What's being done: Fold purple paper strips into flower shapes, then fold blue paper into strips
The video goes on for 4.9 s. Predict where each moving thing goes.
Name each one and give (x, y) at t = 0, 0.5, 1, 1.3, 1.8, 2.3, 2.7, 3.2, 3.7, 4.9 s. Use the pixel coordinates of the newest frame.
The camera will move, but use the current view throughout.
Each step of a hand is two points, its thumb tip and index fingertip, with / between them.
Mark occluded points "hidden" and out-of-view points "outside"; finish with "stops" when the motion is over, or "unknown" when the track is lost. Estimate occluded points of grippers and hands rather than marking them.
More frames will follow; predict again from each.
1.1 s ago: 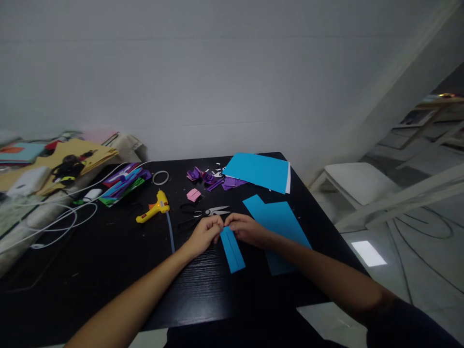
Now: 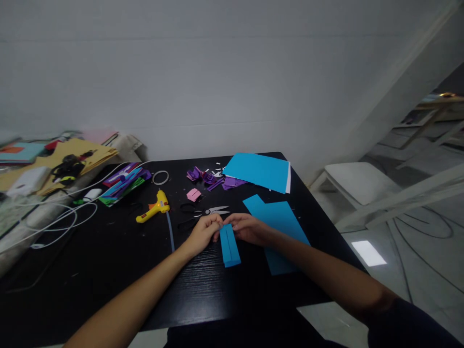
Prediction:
folded blue paper strip: (229, 246) (226, 246) (230, 229) (227, 230) (228, 229) (227, 229) (228, 233) (227, 232) (228, 221) (230, 218)
left hand: (223, 224)/(220, 231) (223, 224)/(220, 230) (226, 220)/(220, 234) (227, 221)/(219, 232) (227, 222)/(224, 222) (228, 224)/(228, 219) (231, 228)/(231, 217) (228, 223)/(228, 218) (218, 215)/(218, 220) (228, 224)/(225, 226)
right hand: (232, 230)/(224, 225) (232, 234)/(224, 225) (226, 225)/(226, 224) (227, 222)/(226, 219) (228, 222)/(236, 218) (228, 221)/(230, 219) (228, 220)/(232, 218) (226, 228)/(227, 215) (227, 222)/(228, 221) (235, 212)/(238, 206)

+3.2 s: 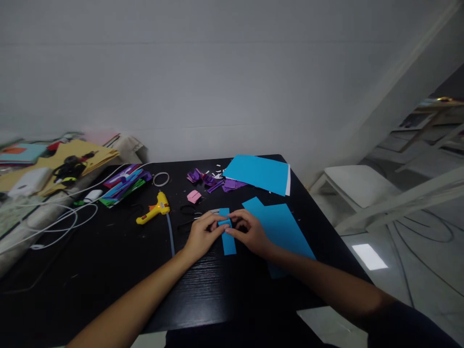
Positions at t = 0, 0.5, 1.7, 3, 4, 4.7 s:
folded blue paper strip: (227, 234) (228, 223) (230, 220) (231, 218) (229, 216) (232, 236)
left hand: (228, 225)/(228, 220) (218, 217)/(218, 222) (228, 226)/(225, 228) (230, 228)/(227, 235) (227, 227)/(220, 223) (226, 227)/(228, 216)
right hand: (226, 231)/(227, 217) (227, 224)/(228, 223) (235, 214)/(238, 208) (239, 210)/(238, 220) (237, 212)/(241, 210) (231, 221)/(229, 218)

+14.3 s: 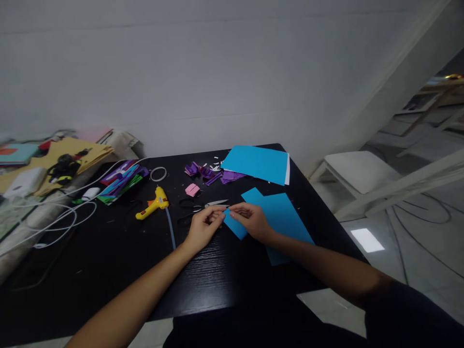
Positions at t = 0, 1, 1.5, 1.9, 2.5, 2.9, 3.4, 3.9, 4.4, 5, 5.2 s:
right hand: (229, 214)/(228, 209) (229, 214)/(228, 210) (229, 214)/(228, 210) (229, 215)/(228, 210) (229, 215)/(227, 211) (229, 216)/(229, 207) (228, 222)/(228, 208) (228, 223)/(227, 209) (229, 218)/(228, 211) stops

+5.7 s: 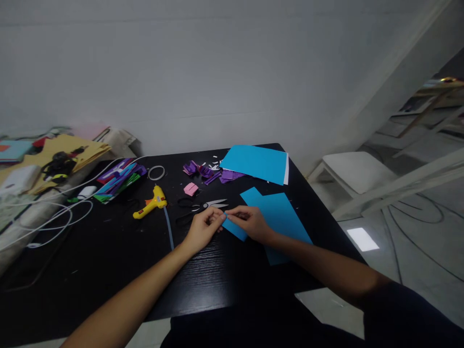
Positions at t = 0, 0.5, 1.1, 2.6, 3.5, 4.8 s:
folded blue paper strip: (234, 228) (223, 212) (221, 207) stops
left hand: (228, 216)/(225, 219) (214, 204)/(212, 206) (210, 201)/(209, 202) (209, 200)/(208, 201) (209, 204)/(209, 204) (206, 203)/(206, 203)
right hand: (227, 217)/(224, 213) (228, 212)/(230, 206) (230, 208)/(234, 202) (227, 214)/(230, 212) (228, 216)/(236, 210) (229, 215)/(231, 207)

